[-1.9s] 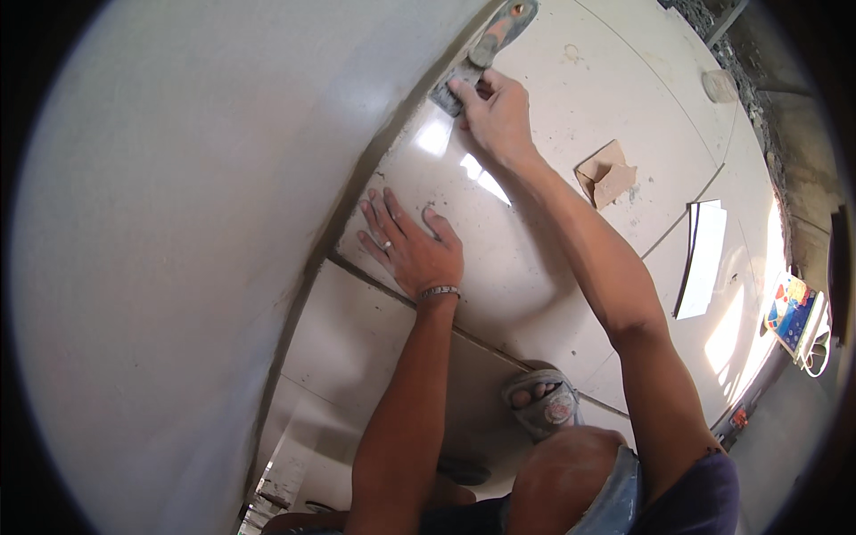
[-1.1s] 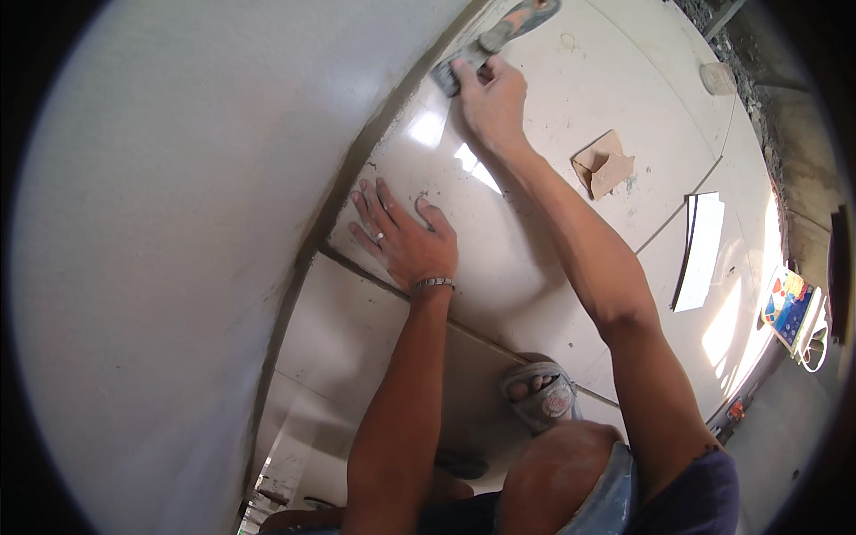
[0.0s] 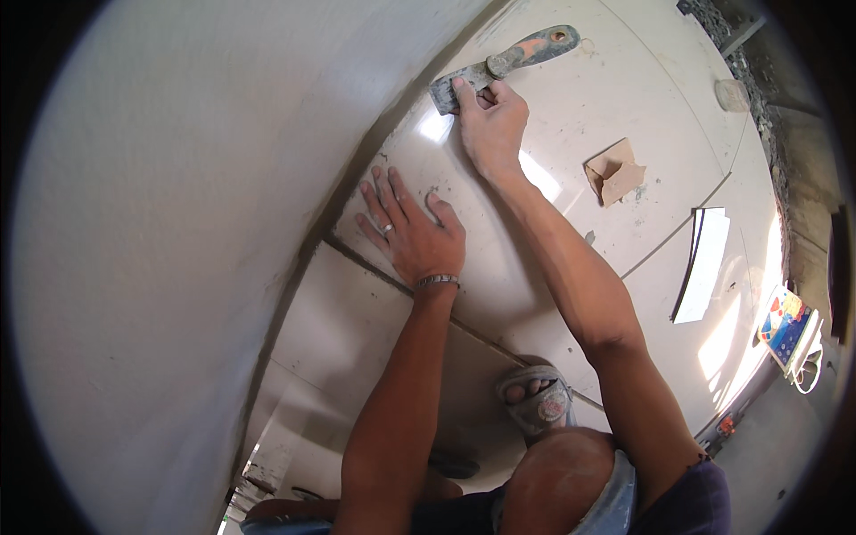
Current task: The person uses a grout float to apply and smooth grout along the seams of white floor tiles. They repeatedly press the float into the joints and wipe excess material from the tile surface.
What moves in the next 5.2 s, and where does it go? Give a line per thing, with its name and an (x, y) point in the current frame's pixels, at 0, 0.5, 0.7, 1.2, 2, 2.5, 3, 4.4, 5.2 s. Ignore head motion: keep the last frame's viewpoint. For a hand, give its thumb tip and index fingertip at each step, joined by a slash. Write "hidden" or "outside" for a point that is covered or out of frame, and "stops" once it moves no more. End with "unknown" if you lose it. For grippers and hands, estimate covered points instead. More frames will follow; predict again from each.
putty knife with gray and orange handle: (502, 64) (507, 81) (496, 73) (479, 79) (704, 204) (720, 185) (749, 260) (706, 264) (447, 248)
left hand: (430, 200)/(394, 172) (433, 198)/(394, 171) (429, 199)/(391, 172) (430, 198)/(387, 171) (596, 231)/(585, 217) (433, 259)/(387, 236) (443, 123)/(374, 151) (396, 259)/(369, 233) (395, 224)/(412, 213)
right hand: (459, 81)/(466, 94) (453, 98)/(459, 115) (441, 109)/(451, 119) (430, 114)/(445, 128) (676, 199)/(664, 191) (689, 186)/(680, 163) (711, 263)/(717, 252) (679, 284)/(684, 273) (443, 247)/(417, 233)

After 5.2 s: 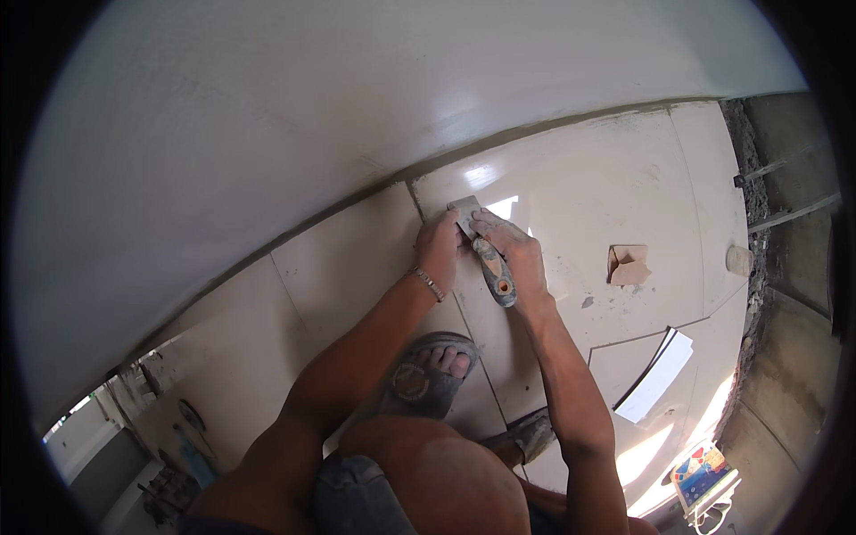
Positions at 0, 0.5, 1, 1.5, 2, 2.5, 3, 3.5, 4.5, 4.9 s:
putty knife with gray and orange handle: (484, 250) (472, 222) (468, 213) (470, 210) (463, 246) (438, 226) (438, 223) (534, 223) (530, 184) (528, 183)
left hand: (453, 211)/(467, 212) (445, 186)/(455, 186) (440, 177)/(457, 176) (442, 176)/(458, 172) (443, 209)/(464, 212) (429, 208)/(441, 219) (428, 200)/(436, 208) (515, 190)/(519, 197) (505, 157)/(510, 162) (504, 157)/(510, 161)
right hand: (487, 246)/(475, 224) (475, 218)/(465, 197) (471, 213)/(461, 187) (474, 211)/(463, 189) (457, 254)/(462, 236) (437, 233)/(447, 211) (438, 222)/(442, 205) (537, 230)/(541, 215) (533, 192)/(534, 185) (531, 194)/(531, 186)

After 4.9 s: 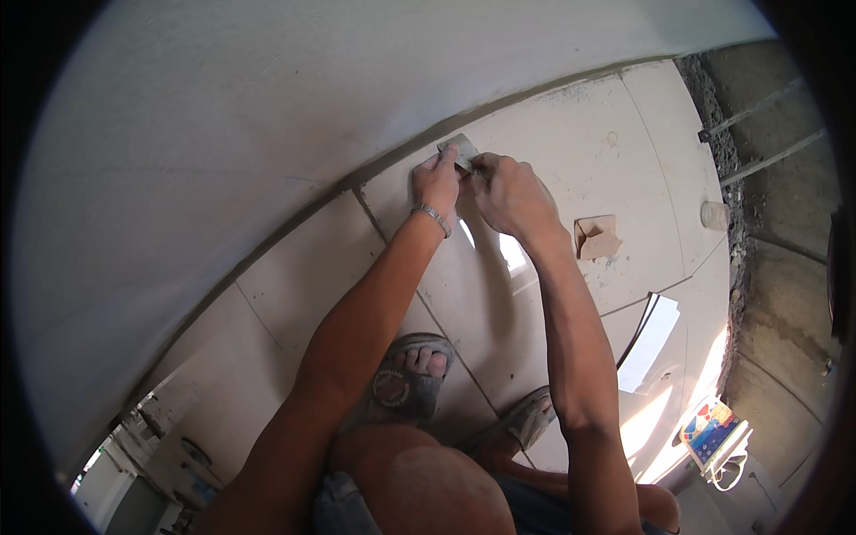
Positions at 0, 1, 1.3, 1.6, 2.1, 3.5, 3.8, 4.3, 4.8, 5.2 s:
putty knife with gray and orange handle: (480, 169) (464, 175) (465, 183) (452, 186) (443, 192) (449, 194) (530, 169) (529, 154) (521, 149) (523, 157)
left hand: (453, 146)/(460, 149) (435, 150)/(448, 155) (431, 155)/(444, 163) (418, 157)/(432, 169) (413, 163)/(424, 170) (422, 164)/(430, 178) (506, 147)/(509, 157) (503, 130)/(507, 136) (499, 130)/(502, 135) (498, 135)/(501, 142)
right hand: (482, 179)/(483, 171) (466, 186)/(468, 174) (463, 195)/(464, 185) (448, 199)/(447, 187) (441, 206)/(442, 197) (451, 205)/(454, 188) (532, 182)/(532, 170) (536, 160)/(531, 151) (534, 158)/(527, 148) (528, 163)/(525, 153)

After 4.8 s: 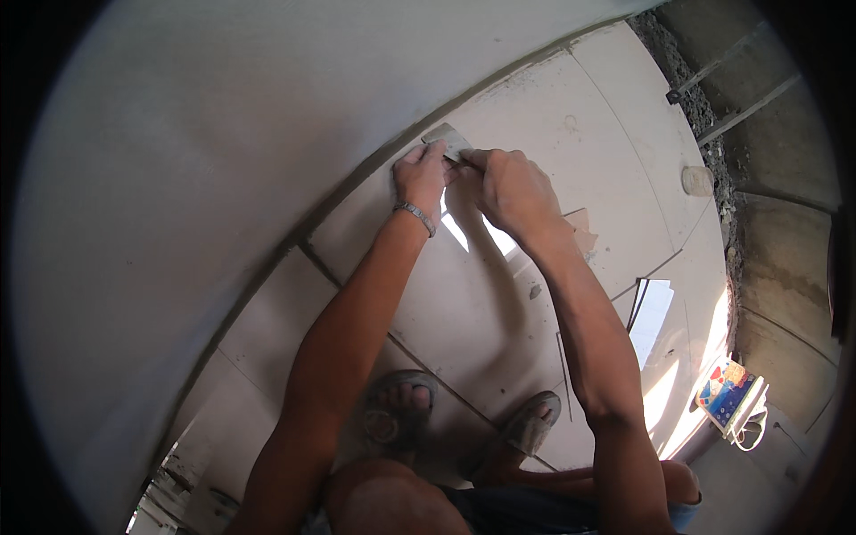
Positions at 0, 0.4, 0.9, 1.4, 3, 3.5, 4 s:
putty knife with gray and orange handle: (469, 159) (473, 169) (462, 168) (452, 170) (495, 122) (453, 132) (459, 130)
left hand: (443, 142)/(448, 146) (442, 149)/(448, 154) (429, 150)/(439, 162) (422, 156)/(431, 171) (403, 219)/(405, 197) (409, 225)/(387, 186) (409, 224)/(382, 186)
right hand: (482, 170)/(476, 159) (477, 177)/(474, 164) (462, 179)/(462, 169) (454, 185)/(455, 174) (444, 142)/(452, 154) (428, 152)/(440, 166) (420, 158)/(428, 168)

